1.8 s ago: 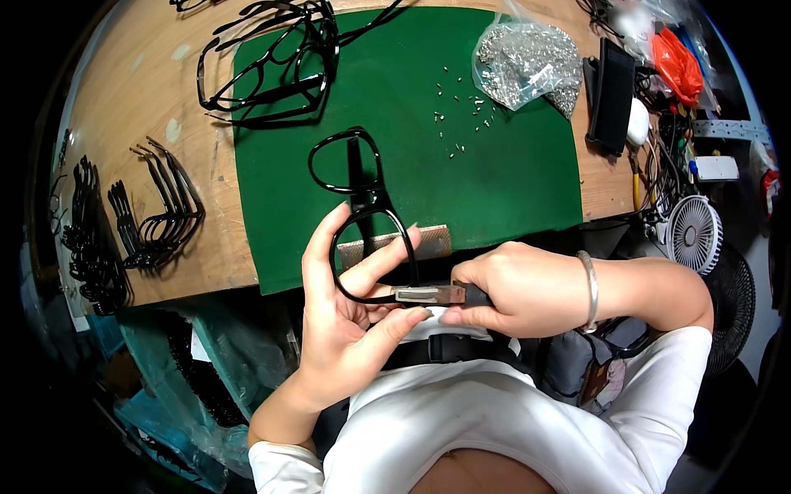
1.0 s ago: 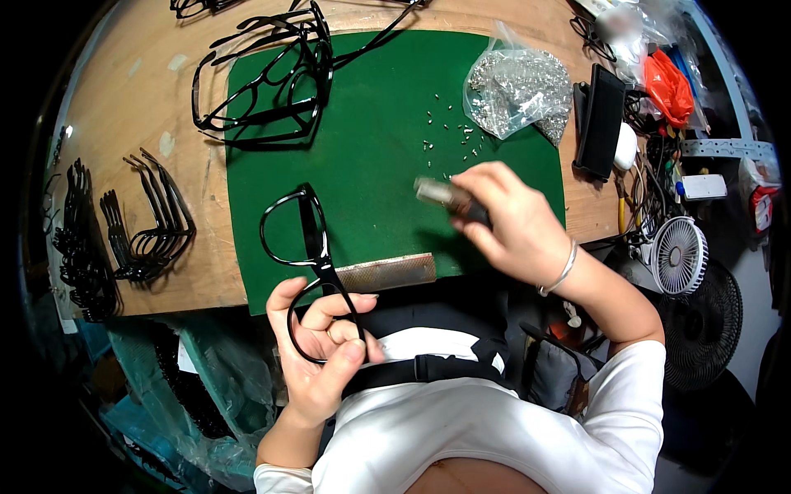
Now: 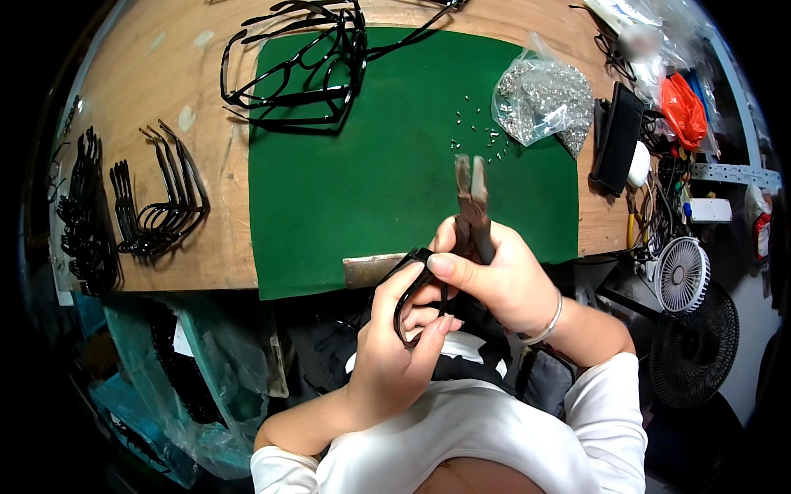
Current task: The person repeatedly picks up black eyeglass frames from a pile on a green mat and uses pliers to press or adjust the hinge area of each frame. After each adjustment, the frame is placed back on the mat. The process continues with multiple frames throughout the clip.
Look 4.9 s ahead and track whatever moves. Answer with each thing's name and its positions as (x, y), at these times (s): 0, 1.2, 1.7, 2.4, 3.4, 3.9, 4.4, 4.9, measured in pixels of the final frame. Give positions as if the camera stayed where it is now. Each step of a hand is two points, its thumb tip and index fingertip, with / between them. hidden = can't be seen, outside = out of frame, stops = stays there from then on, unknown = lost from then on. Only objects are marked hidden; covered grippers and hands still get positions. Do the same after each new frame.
black-handled metal pliers: (472, 210) (466, 298) (422, 256) (435, 188) (436, 189) (480, 219) (477, 238) (470, 211)
black eyeglass frame: (423, 303) (422, 358) (430, 355) (184, 190) hidden hidden hidden hidden
stack of black eyeglass frames: (161, 216) (161, 216) (161, 216) (161, 216) (87, 162) hidden hidden hidden
black eyeglass frame: (285, 64) (285, 64) (285, 64) (285, 64) (285, 64) (281, 59) (155, 100) (226, 215)
left hand: (438, 324)/(418, 263) (430, 360)/(439, 307) (441, 367)/(452, 300) (200, 209)/(195, 179) (81, 185)/(85, 172) (350, 78)/(322, 46) (128, 93)/(117, 77) (213, 264)/(215, 266)
right hand: (432, 256)/(436, 257) (461, 328)/(485, 309) (427, 308)/(429, 269) (425, 223)/(428, 197) (424, 216)/(429, 197) (467, 247)/(466, 220) (477, 261)/(476, 236) (487, 231)/(489, 188)

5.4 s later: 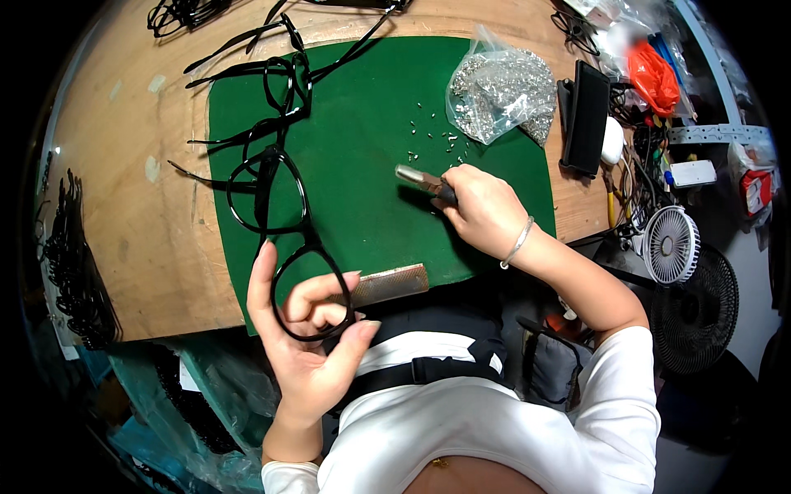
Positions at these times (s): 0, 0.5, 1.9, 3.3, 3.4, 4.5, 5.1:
black-handled metal pliers: (428, 184) (463, 253) (421, 331) (432, 234) (432, 230) (438, 303) (401, 252)
black eyeglass frame: (300, 237) (330, 224) (352, 244) (376, 325) (378, 327) (395, 376) (415, 377)
left hand: (369, 324)/(261, 247) (416, 306)/(314, 252) (400, 346)/(319, 248) (410, 330)/(373, 274) (411, 330)/(375, 276) (406, 373)/(412, 316) (425, 389)/(430, 321)
right hand: (448, 206)/(452, 193) (421, 298)/(427, 286) (428, 357)/(456, 328) (386, 274)/(397, 267) (386, 270)/(396, 263) (439, 339)/(458, 311) (396, 304)/(407, 261)

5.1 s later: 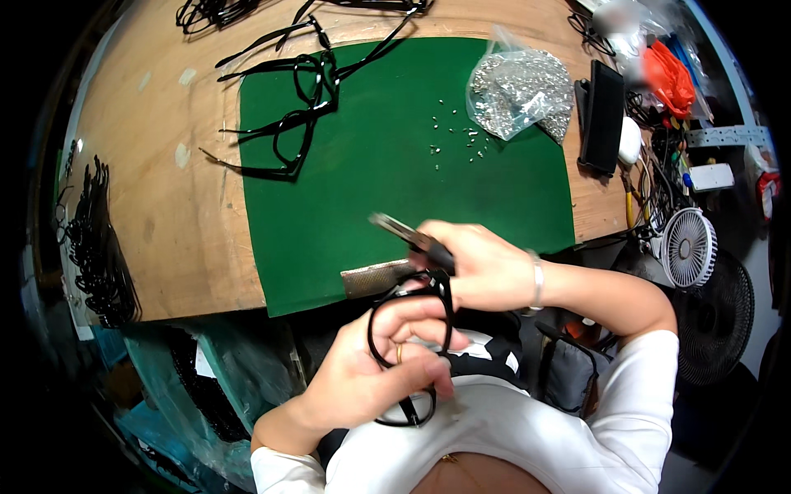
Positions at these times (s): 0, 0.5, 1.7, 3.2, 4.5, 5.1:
black-handled metal pliers: (417, 241) (440, 191) (469, 172) (465, 298) (456, 184) (464, 230)
black eyeglass frame: (423, 352) (207, 261) (207, 273) stops
black eyeglass frame: (310, 114) (310, 114) (362, 225) (363, 200) (379, 259) (420, 299)
left hand: (434, 372)/(442, 305) (232, 274)/(228, 244) (402, 307)/(343, 249) (416, 328)/(329, 216) (420, 353)/(339, 249) (441, 312)/(410, 257)
right hand: (410, 290)/(423, 250) (432, 237)/(441, 208) (484, 191)/(484, 180) (461, 339)/(458, 326) (466, 205)/(472, 190) (439, 258)/(446, 243)

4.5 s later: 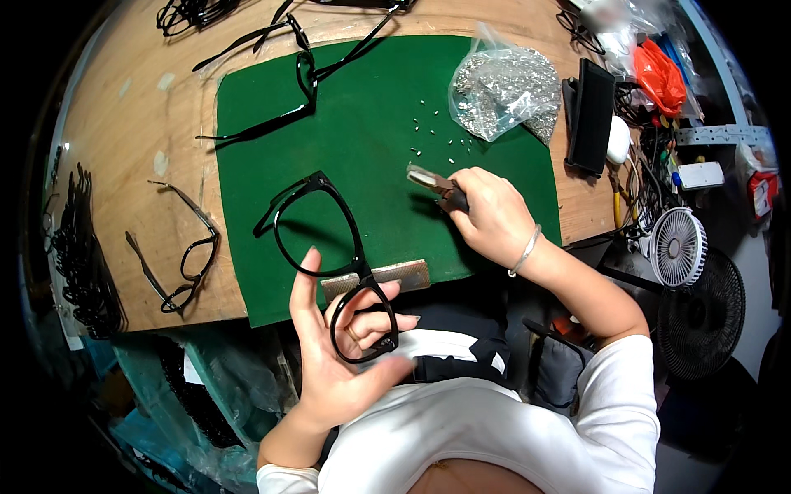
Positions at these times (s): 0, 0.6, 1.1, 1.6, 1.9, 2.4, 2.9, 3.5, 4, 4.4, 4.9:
black-handled metal pliers: (440, 186) (448, 238) (440, 221) (449, 304) (446, 300) (424, 235) (428, 229) (483, 221) (444, 195) (465, 250) (436, 245)
black eyeglass frame: (360, 269) (404, 309) (411, 351) (400, 365) (403, 368) (378, 367) (188, 257) (180, 271) stops
black eyeglass frame: (307, 64) (307, 64) (307, 64) (307, 64) (307, 64) (307, 64) (307, 64) (245, 83) (314, 242) (342, 212) (368, 207)
left hand: (404, 364)/(319, 259) (426, 321)/(392, 266) (425, 350)/(409, 278) (408, 373)/(413, 313) (412, 372)/(415, 312) (380, 367)/(367, 297) (198, 255)/(180, 223) (231, 91)/(237, 93) (371, 335)/(257, 254) (420, 303)/(317, 239) (430, 314)/(336, 214)
right hand: (451, 209)/(457, 193) (422, 267)/(429, 251) (421, 271)/(422, 278) (455, 351)/(462, 332) (445, 333)/(463, 308) (428, 265)/(434, 245) (431, 259)/(434, 240) (476, 247)/(481, 229) (464, 211)/(465, 197) (426, 293)/(432, 279) (416, 303)/(422, 301)

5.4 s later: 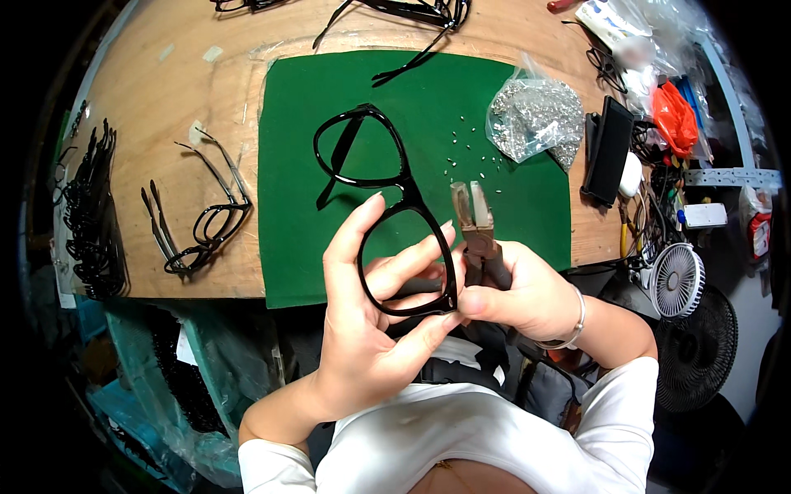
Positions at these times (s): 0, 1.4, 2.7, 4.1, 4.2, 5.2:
black-handled metal pliers: (478, 237) (471, 244) (475, 200) (469, 304) (467, 302) (458, 243)
black eyeglass frame: (409, 194) (369, 269) (412, 301) (413, 350) (414, 350) (281, 232)
left hand: (454, 317)/(370, 198) (393, 348)/(340, 276) (422, 317)/(404, 263) (420, 359)/(429, 303) (421, 360)/(431, 305) (304, 240)/(300, 211)
right hand: (456, 295)/(452, 292) (485, 255)/(485, 219) (479, 225)/(482, 214) (470, 337)/(468, 319) (469, 335)/(467, 315) (461, 264)/(467, 244)

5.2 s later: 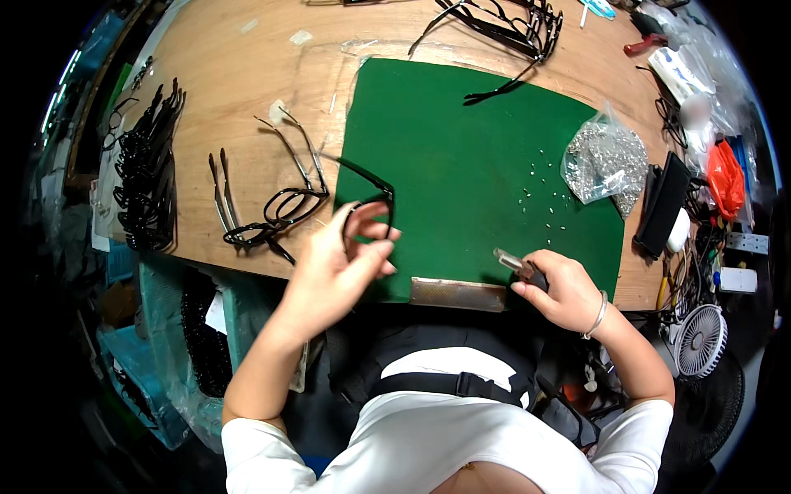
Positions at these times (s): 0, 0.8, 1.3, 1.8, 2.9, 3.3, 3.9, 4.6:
black-handled metal pliers: (522, 268) (507, 271) (501, 279) (501, 266) (536, 236) (562, 289) (565, 288) (510, 335)
black eyeglass frame: (368, 226) (265, 203) stops
stack of black eyeglass frames: (525, 25) (525, 25) (534, 20) (463, 101) stops
black eyeglass frame: (497, 40) (497, 40) (501, 38) (411, 133) (456, 238) (496, 225) (498, 225) (512, 234)
left hand: (387, 238)/(385, 209) (516, 93)/(490, 39) (506, 50)/(510, 39) (404, 162)/(414, 126) (478, 331)/(401, 232) (514, 320)/(471, 237) (501, 344)/(454, 226) (499, 338)/(466, 226)
right hand: (520, 289)/(528, 271) (508, 289)/(517, 271) (512, 287)/(519, 269) (511, 283)/(518, 264) (544, 255)/(553, 247) (526, 306)/(532, 298) (540, 334)/(531, 328) (509, 359)/(527, 349)

